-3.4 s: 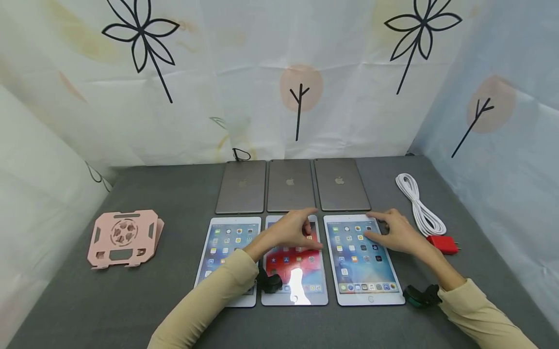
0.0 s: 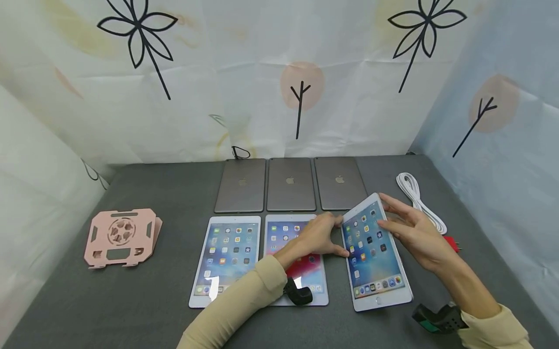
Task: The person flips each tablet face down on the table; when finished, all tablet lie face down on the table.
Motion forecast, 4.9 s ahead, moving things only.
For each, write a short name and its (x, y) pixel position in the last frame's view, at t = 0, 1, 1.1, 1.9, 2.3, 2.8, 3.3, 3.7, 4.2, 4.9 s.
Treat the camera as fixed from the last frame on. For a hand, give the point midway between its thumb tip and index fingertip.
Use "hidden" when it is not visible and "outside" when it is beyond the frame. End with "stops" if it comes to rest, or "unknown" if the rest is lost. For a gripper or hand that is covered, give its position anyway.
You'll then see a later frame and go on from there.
gold tablet with white front: (376, 252) (361, 251) (359, 251) (342, 252) (346, 254) (356, 253) (361, 254) stops
left hand: (346, 242) (353, 208) (350, 209) (333, 210) (326, 219) (332, 225) (336, 228) stops
right hand: (381, 209) (356, 204) (353, 205) (345, 224) (359, 222) (370, 218) stops

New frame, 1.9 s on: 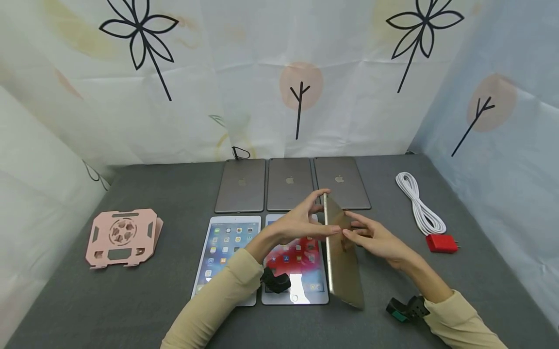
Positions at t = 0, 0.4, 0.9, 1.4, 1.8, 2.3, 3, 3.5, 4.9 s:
gold tablet with white front: (342, 251) (346, 253) (356, 252) (361, 253) stops
left hand: (333, 209) (326, 218) (332, 224) (336, 227) (336, 229) (336, 230) (337, 231) (337, 231) (270, 229)
right hand: (345, 223) (358, 221) (370, 217) (371, 219) (370, 220) (370, 220) (371, 221) (372, 221) (313, 229)

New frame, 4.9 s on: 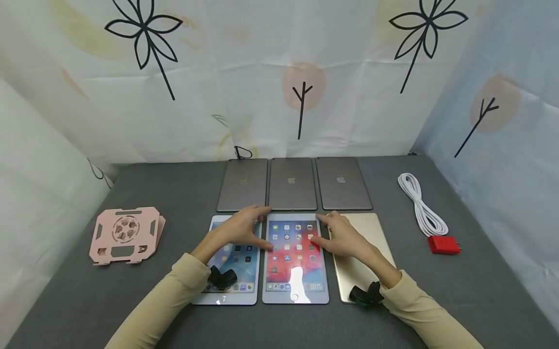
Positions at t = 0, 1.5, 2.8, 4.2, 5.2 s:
gold tablet with white front: (294, 257) (293, 254) (312, 248) (299, 249) (286, 259)
left hand: (271, 228) (270, 232) (303, 232) (294, 206) (264, 223)
right hand: (314, 228) (313, 217) (315, 204) (301, 220) (310, 225)

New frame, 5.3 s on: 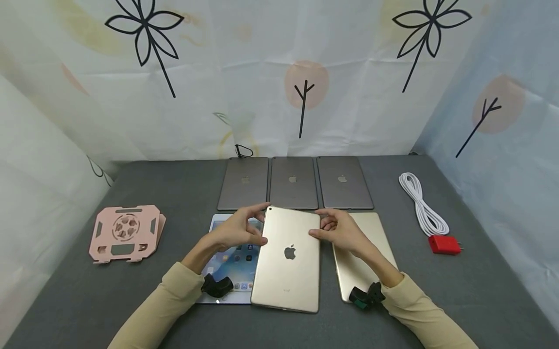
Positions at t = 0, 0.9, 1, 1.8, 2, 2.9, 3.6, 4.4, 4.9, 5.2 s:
left hand: (267, 223) (274, 225) (274, 225) (275, 225) (274, 226) (274, 226) (233, 227) (219, 229) (218, 228) (215, 226)
right hand: (312, 223) (312, 221) (312, 222) (312, 222) (312, 222) (312, 222) (270, 221) (257, 225) (256, 220) (254, 216)

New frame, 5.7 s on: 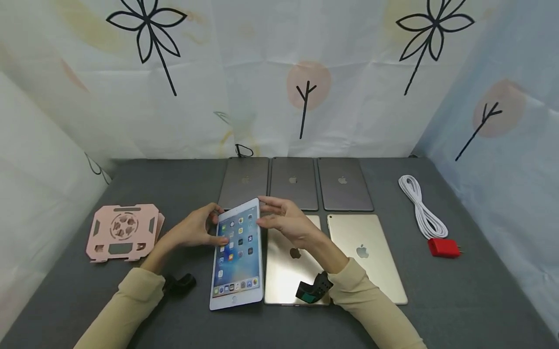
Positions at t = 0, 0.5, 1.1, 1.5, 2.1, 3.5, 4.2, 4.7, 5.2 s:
gold tablet with white front: (238, 253) (243, 254) (251, 249) (257, 247) (246, 245) (228, 256) (234, 256) stops
left hand: (223, 229) (238, 230) (248, 224) (254, 223) (244, 199) (212, 223) (220, 225) stops
right hand: (256, 210) (254, 208) (260, 201) (260, 198) (247, 205) (252, 222) stops

